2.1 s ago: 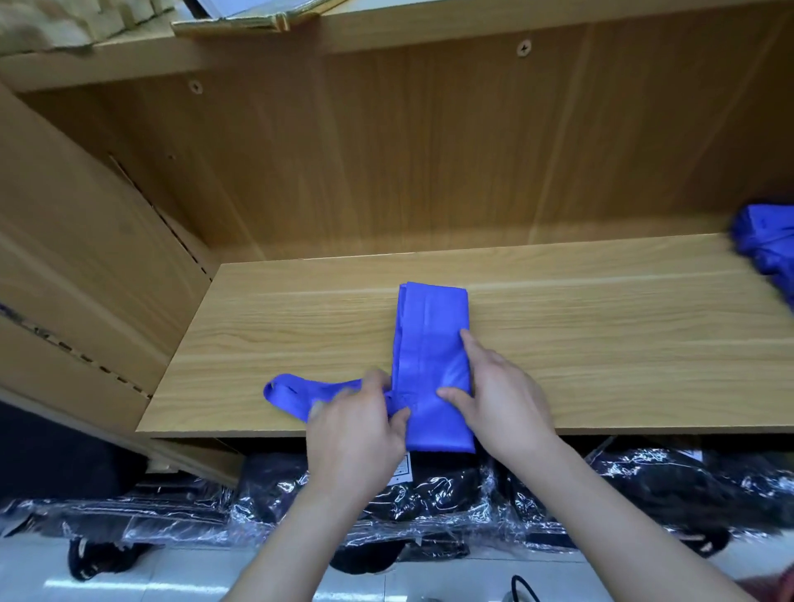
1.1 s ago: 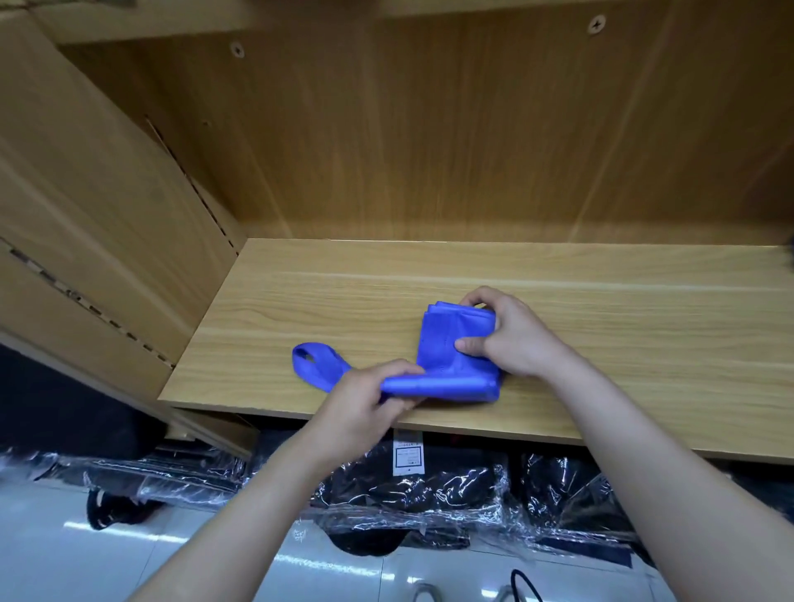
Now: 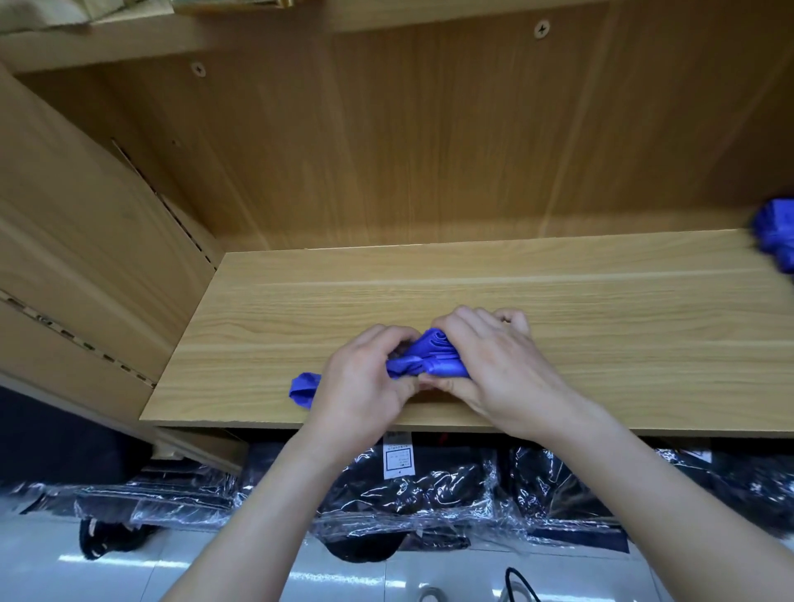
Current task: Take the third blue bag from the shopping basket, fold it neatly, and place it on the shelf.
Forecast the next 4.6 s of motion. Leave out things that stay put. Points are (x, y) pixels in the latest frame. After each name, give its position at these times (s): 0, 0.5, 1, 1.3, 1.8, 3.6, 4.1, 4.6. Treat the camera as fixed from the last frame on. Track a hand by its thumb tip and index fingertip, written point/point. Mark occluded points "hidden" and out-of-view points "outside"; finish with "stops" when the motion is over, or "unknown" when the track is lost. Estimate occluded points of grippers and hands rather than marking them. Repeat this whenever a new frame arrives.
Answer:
blue fabric tote bag: (432, 357) (460, 384) (501, 380) (514, 378) (534, 368) (536, 390) (576, 412) (515, 397)
left hand: (430, 373)/(421, 339) (449, 375)/(437, 370) (416, 384)/(391, 388) (341, 372)/(356, 340) (435, 388)/(446, 345) (453, 358)/(445, 353) unknown
right hand: (416, 377)/(432, 342) (439, 343)/(456, 346) (482, 325)/(510, 334) (483, 339)/(506, 332) (462, 316)/(501, 323) (472, 374)/(463, 367) (534, 369)/(491, 341) (506, 378)/(516, 328)

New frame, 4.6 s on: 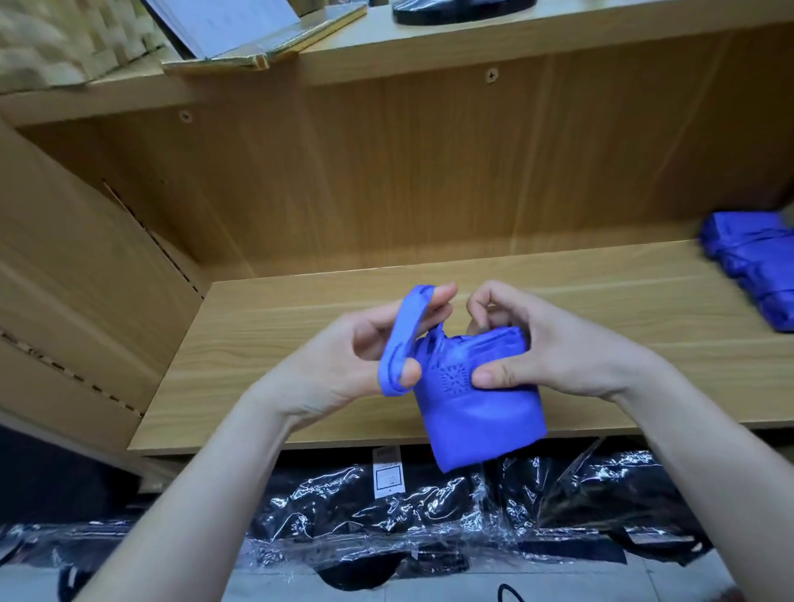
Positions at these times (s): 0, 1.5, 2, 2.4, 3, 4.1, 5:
blue fabric tote bag: (478, 397) (500, 346) (497, 325) (503, 326) (494, 313) (503, 349) (504, 376)
left hand: (436, 373)/(463, 297) (469, 388)/(442, 335) (473, 342)/(458, 335) (481, 365)/(482, 374) (472, 315)/(453, 273) (486, 329)/(479, 302) (522, 395)/(461, 301)
right hand: (471, 382)/(479, 336) (516, 323)/(483, 285) (509, 298)/(524, 271) (504, 292)/(531, 261) (498, 294)/(518, 255) (491, 307)/(530, 320) (558, 299)/(527, 351)

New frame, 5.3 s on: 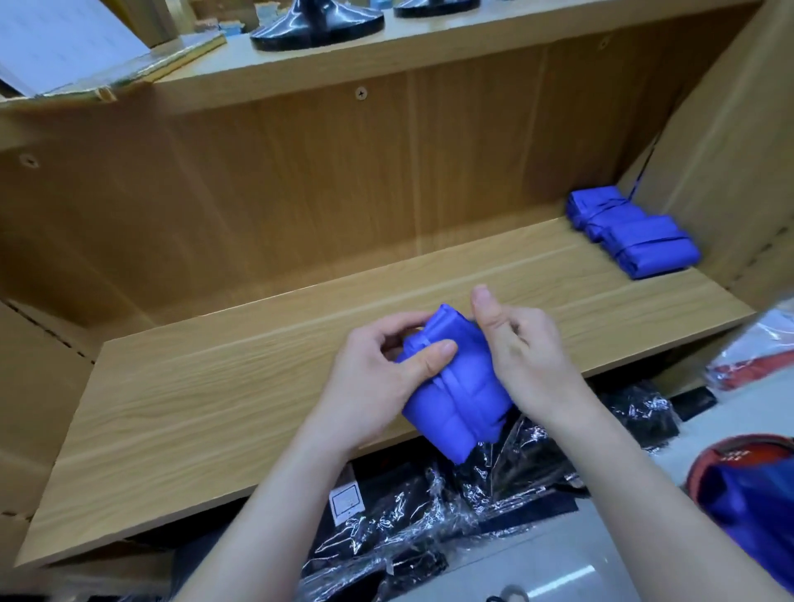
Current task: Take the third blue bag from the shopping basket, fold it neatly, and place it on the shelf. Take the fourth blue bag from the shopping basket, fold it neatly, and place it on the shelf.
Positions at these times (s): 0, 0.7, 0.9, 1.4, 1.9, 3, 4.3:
blue fabric tote bag: (455, 384) (675, 318) (701, 300) (703, 283) (710, 294) stops
blue fabric tote bag: (757, 515) (757, 515) (757, 515) (757, 515) (757, 515) (757, 515) outside
left hand: (457, 348)/(447, 318) (628, 296)/(620, 298) (678, 282)/(662, 274) (711, 326)/(678, 276) (730, 260)/(718, 263) outside outside
right hand: (464, 292)/(483, 358) (704, 326)/(705, 273) (711, 336)/(715, 293) (734, 316)/(729, 296) outside outside outside

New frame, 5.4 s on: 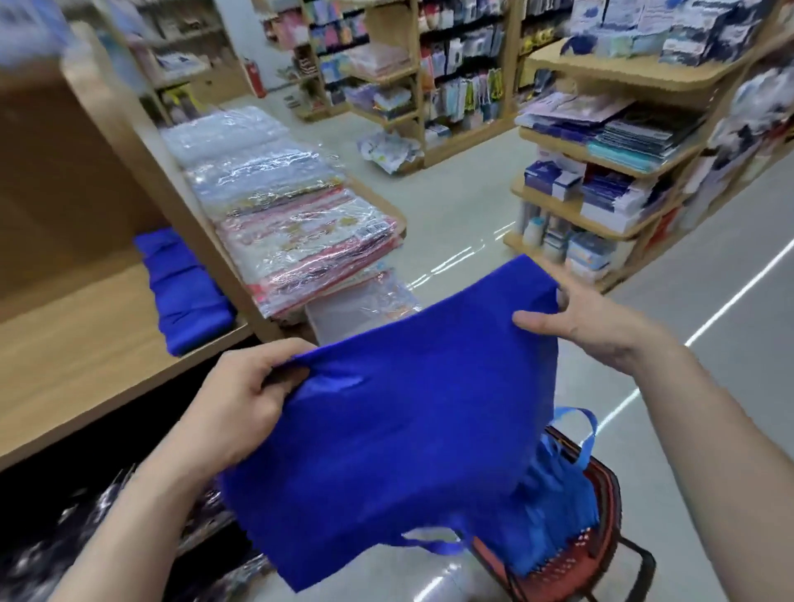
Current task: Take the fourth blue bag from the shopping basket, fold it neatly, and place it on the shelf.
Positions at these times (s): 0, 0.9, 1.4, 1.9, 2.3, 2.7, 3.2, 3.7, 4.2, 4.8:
blue fabric tote bag: (403, 416) outside outside outside outside outside outside outside outside outside
right hand: (506, 314)/(514, 262) outside outside outside outside outside outside outside outside outside

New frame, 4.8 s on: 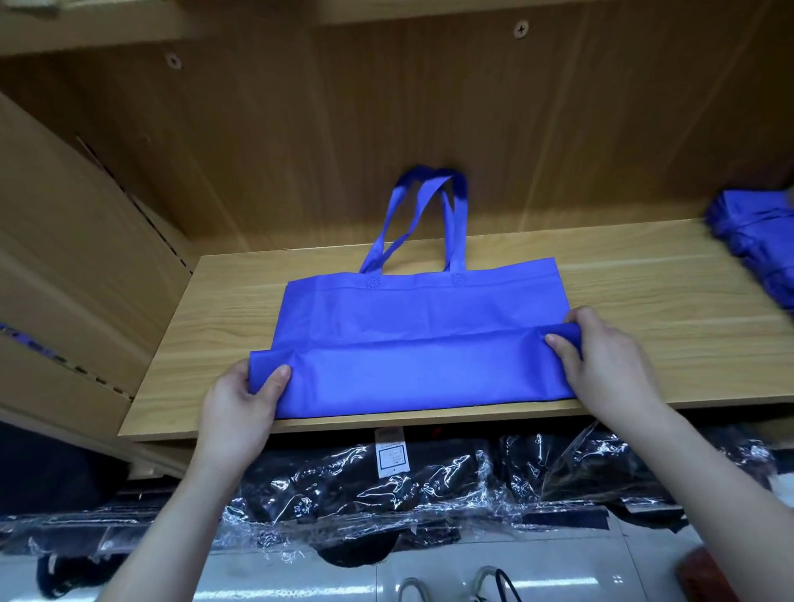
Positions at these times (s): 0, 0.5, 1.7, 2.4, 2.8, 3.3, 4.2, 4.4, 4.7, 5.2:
blue fabric tote bag: (419, 344) (423, 345) (409, 361) (426, 371) (443, 377) (444, 374) (419, 341) (443, 349) (453, 364) (462, 374)
left hand: (287, 365)/(282, 371) (291, 372)/(284, 347) (267, 362)/(256, 394) (339, 384)/(329, 356) (362, 464)/(360, 396) (324, 512)/(358, 419) (413, 355)/(417, 338) (445, 343)/(439, 341) (453, 364)/(409, 303) (467, 438)/(465, 393)
right hand: (550, 331)/(567, 322) (558, 344)/(568, 318) (560, 328)/(575, 347) (557, 323)/(568, 299) (415, 408)/(406, 348) (426, 430)/(409, 383) (471, 343)/(443, 330) (473, 328)/(464, 320) (460, 341)/(471, 337) (452, 316)/(498, 278)

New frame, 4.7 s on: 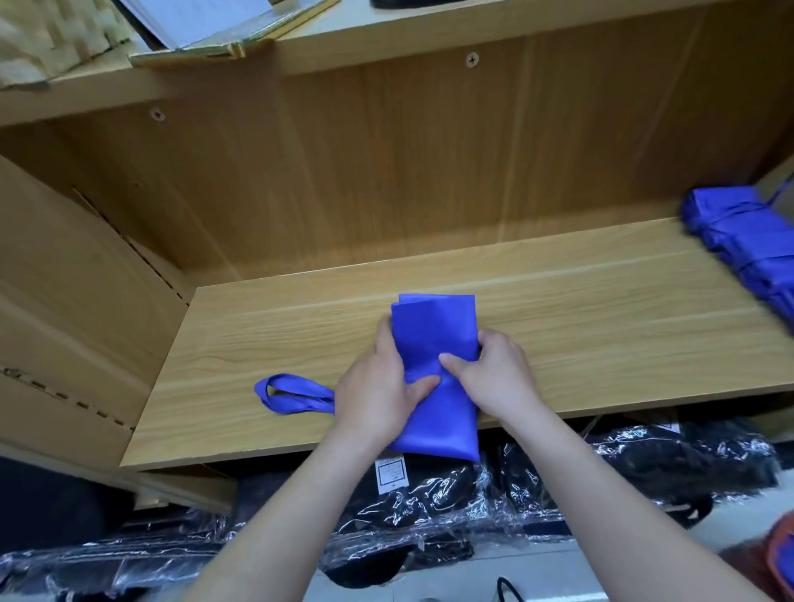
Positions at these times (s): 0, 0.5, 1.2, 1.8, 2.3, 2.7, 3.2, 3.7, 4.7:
blue fabric tote bag: (437, 376) (446, 386) (440, 359) (430, 355) (426, 352) (432, 365) (445, 351) (463, 304) (473, 326)
left hand: (436, 376)/(392, 320) (451, 448)/(449, 404) (413, 403)/(419, 388) (416, 354)/(392, 306) (406, 360)/(416, 304) (419, 354)/(424, 307) (431, 348)/(422, 317) (382, 351)/(385, 332) (401, 343)/(355, 368)
right hand: (442, 353)/(454, 349) (433, 329)/(477, 290) (435, 324)/(433, 311) (419, 358)/(430, 321) (412, 356)/(449, 339) (418, 350)/(446, 349) (427, 343)/(451, 327) (452, 306)/(482, 292) (460, 319)/(481, 313)

